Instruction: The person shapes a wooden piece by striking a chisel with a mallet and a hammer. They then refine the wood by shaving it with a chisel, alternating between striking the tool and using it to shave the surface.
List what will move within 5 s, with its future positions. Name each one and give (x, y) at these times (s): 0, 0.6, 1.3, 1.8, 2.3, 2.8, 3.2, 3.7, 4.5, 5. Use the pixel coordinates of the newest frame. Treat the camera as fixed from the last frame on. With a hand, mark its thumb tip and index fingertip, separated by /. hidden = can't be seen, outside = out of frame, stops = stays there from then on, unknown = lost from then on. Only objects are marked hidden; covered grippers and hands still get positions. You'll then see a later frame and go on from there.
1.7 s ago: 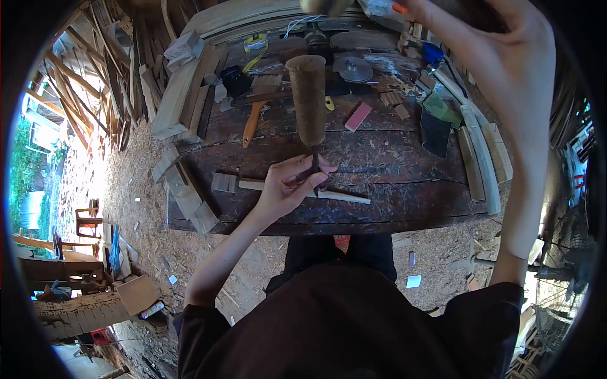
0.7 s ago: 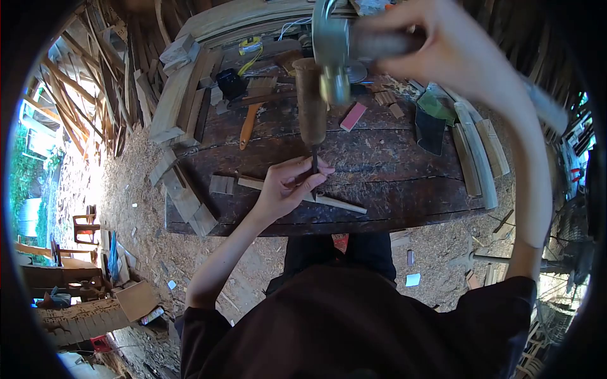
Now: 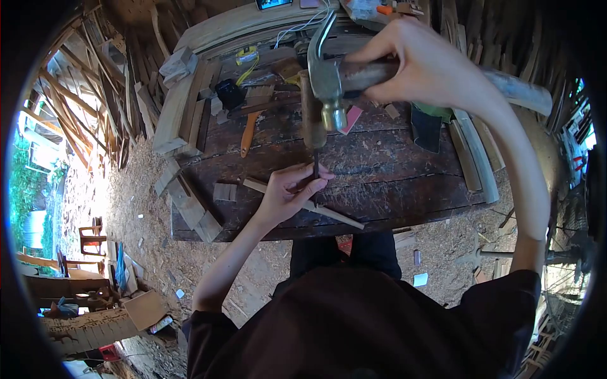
wooden-handled chisel: (314, 133) (296, 122) (290, 122) (297, 121) (288, 117) (296, 114) (291, 116) (297, 111) (475, 189) (472, 206)
claw hammer: (398, 76) (411, 167) (408, 177) stops
tapered wooden stick: (305, 204) (305, 204) (289, 199) (290, 199) (296, 200) (295, 196) (298, 198) (298, 198) (298, 198) (293, 199)
left hand: (323, 184)/(327, 172) (311, 172)/(317, 157) (304, 168)/(311, 155) (309, 171)/(315, 158) (304, 167)/(312, 156) (302, 161)/(313, 153) (299, 160)/(311, 151) (307, 167)/(323, 161) (354, 211)/(354, 184) (285, 208)/(281, 191)
right hand: (375, 81)/(347, 56) (384, 172)/(381, 145) (326, 210)/(317, 201) (324, 206)/(320, 199) (323, 201)/(317, 193) (327, 202)/(319, 197) (323, 196)/(314, 193) (327, 171)/(338, 141) (486, 204)/(484, 196) (463, 226)/(471, 217)

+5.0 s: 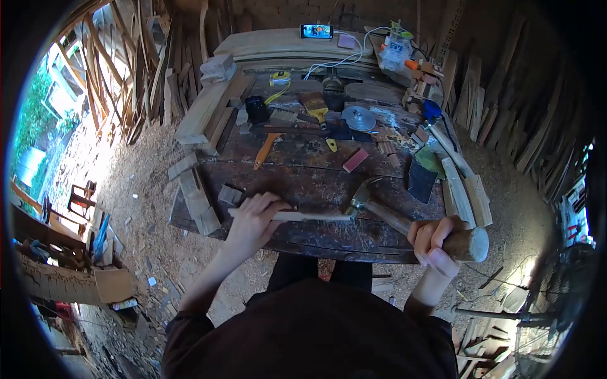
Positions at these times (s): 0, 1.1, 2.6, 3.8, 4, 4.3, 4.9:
wooden-handled chisel: (441, 244) (330, 178) (332, 194) (339, 191) (340, 192) (340, 192) (331, 193)
claw hammer: (394, 218) (394, 218) (396, 216) (570, 277) (567, 295) (559, 319) (489, 245)
tapered wooden stick: (291, 215) (278, 217) (288, 203) (286, 204) (286, 204) (284, 204) (275, 202)
left hand: (283, 221)/(284, 206) (293, 211)/(287, 195) (316, 203)/(320, 169) (317, 202)/(319, 168) (317, 203)/(320, 169) (318, 202)/(320, 169) (310, 199)/(313, 172)
right hand: (430, 257)/(440, 253) (317, 163)/(329, 166) (385, 221)/(403, 212) unknown

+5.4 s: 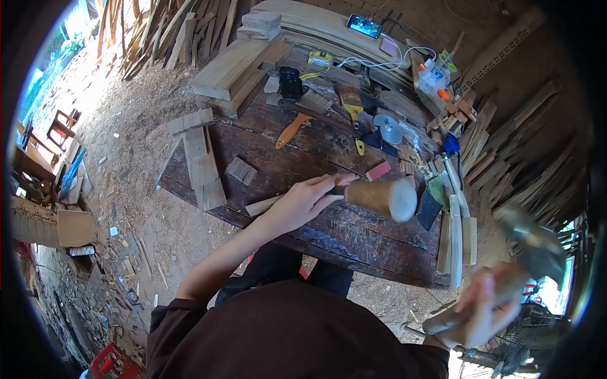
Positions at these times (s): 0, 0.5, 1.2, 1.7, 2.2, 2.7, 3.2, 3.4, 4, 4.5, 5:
wooden-handled chisel: (363, 194) (366, 205) (360, 202) (281, 144) (319, 149) (450, 282) (472, 289) (469, 265) (434, 291) (435, 291) (432, 286)
claw hammer: (503, 284) (498, 285) (434, 274) (412, 241) (404, 236) stops
tapered wooden stick: (297, 193) (296, 193) (297, 186) (307, 187) (307, 187) (313, 185) (388, 221) (393, 237) (396, 253) (393, 252) (388, 247)
left hand: (338, 199)/(351, 174) (337, 199)/(354, 173) (333, 196)/(348, 170) (320, 171)/(326, 163) (351, 204)/(360, 190) (309, 195)/(305, 165) (375, 239)/(373, 216) (381, 251)/(379, 229) (387, 256)/(374, 245) (377, 243)/(377, 243) (373, 253)/(367, 247)
right hand: (483, 277)/(492, 275) (473, 282)/(488, 273) (418, 273)/(429, 271) (398, 229)/(412, 218) (384, 251)/(410, 211) (474, 287)/(459, 282) (497, 317)/(481, 293) (460, 255)/(466, 240) (409, 263)/(426, 263) (414, 263)/(428, 264) (410, 258)/(422, 258)

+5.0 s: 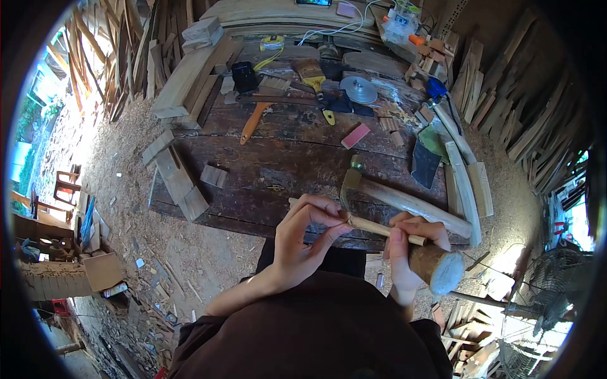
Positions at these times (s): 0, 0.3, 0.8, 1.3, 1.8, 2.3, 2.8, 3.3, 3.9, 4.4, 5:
wooden-handled chisel: (424, 259) (433, 223) (426, 235) (416, 261) (418, 263) (435, 238) (453, 188) (512, 198) (509, 120) (488, 114) (471, 115)
tapered wooden stick: (355, 221) (370, 203) (359, 211) (353, 211) (357, 216) (363, 215) (359, 198) (328, 183) (329, 174) (328, 190) (332, 191)
left hand: (347, 230)/(336, 224) (309, 204)/(306, 201) (350, 225)/(347, 213) (340, 224)/(344, 213) (338, 230)/(344, 215) (339, 231)/(349, 199) (347, 226)/(357, 217) (340, 201)/(339, 193) (337, 203)/(337, 200) (337, 213)/(338, 206) (338, 211)/(340, 200)
right hand: (391, 229)/(404, 227) (419, 196)/(430, 199) (400, 211)/(414, 206) (382, 226)/(397, 222) (384, 231)/(394, 227) (395, 218)/(405, 209) (397, 174)/(407, 152) (523, 195)/(504, 154) (504, 43)/(497, 57) (463, 42)/(460, 55) (435, 81)/(439, 65)

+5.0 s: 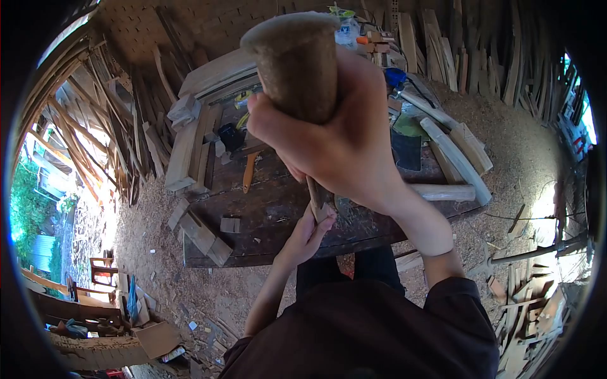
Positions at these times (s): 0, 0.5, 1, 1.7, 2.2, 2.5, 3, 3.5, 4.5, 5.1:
wooden-handled chisel: (305, 114) (415, 152) (395, 210) (403, 232) (393, 239) (379, 247) (352, 252) (350, 253) (341, 254) (339, 253)
tapered wooden stick: (318, 206) (297, 185) (289, 190) (338, 185) (312, 149) (285, 193) (280, 201) (290, 196) (288, 198) (281, 197)
left hand: (330, 220)/(330, 211) (294, 207)/(305, 202) (279, 204)/(301, 200) (340, 194)/(326, 186) (320, 156)/(317, 156) (286, 193)/(293, 170) (264, 196)/(291, 181) (277, 201)/(295, 188) (302, 211)/(296, 214) (271, 198)/(286, 205)
right hand: (257, 119)/(267, 103) (393, 136)/(411, 132) (440, 213)/(414, 192) (416, 250)/(436, 229) (409, 255)/(410, 239) (394, 282)/(385, 250) (354, 279)/(345, 259) (352, 274)/(350, 247) (340, 274)/(339, 249) (342, 273)/(338, 246)

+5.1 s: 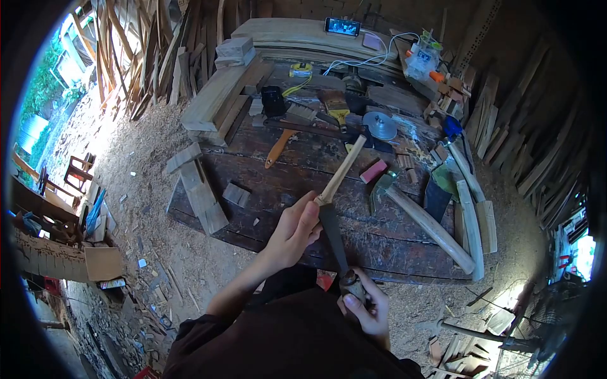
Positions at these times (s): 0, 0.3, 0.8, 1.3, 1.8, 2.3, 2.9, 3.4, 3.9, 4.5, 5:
wooden-handled chisel: (348, 277) (354, 280) (356, 280) (348, 277) (359, 276) (353, 275) (347, 268) (354, 262) (360, 270) (360, 277) (365, 281)
left hand: (314, 197)/(321, 209) (332, 227)/(321, 208) (335, 240)/(322, 198) (335, 229)/(315, 213) (343, 222)/(325, 204) (335, 232)/(320, 197) (337, 219)/(324, 213) (343, 211)/(338, 218) (339, 210)/(333, 203) (343, 231)/(337, 200) (346, 240)/(330, 210)
right hand: (344, 298)/(349, 269) (354, 303)/(351, 273) (359, 300)/(353, 276) (346, 297)/(348, 270) (360, 294)/(360, 268) (354, 293)/(349, 267) (339, 288)/(348, 261) (343, 281)/(357, 256) (359, 291)/(359, 265) (358, 297)/(358, 269) (365, 299)/(361, 272)

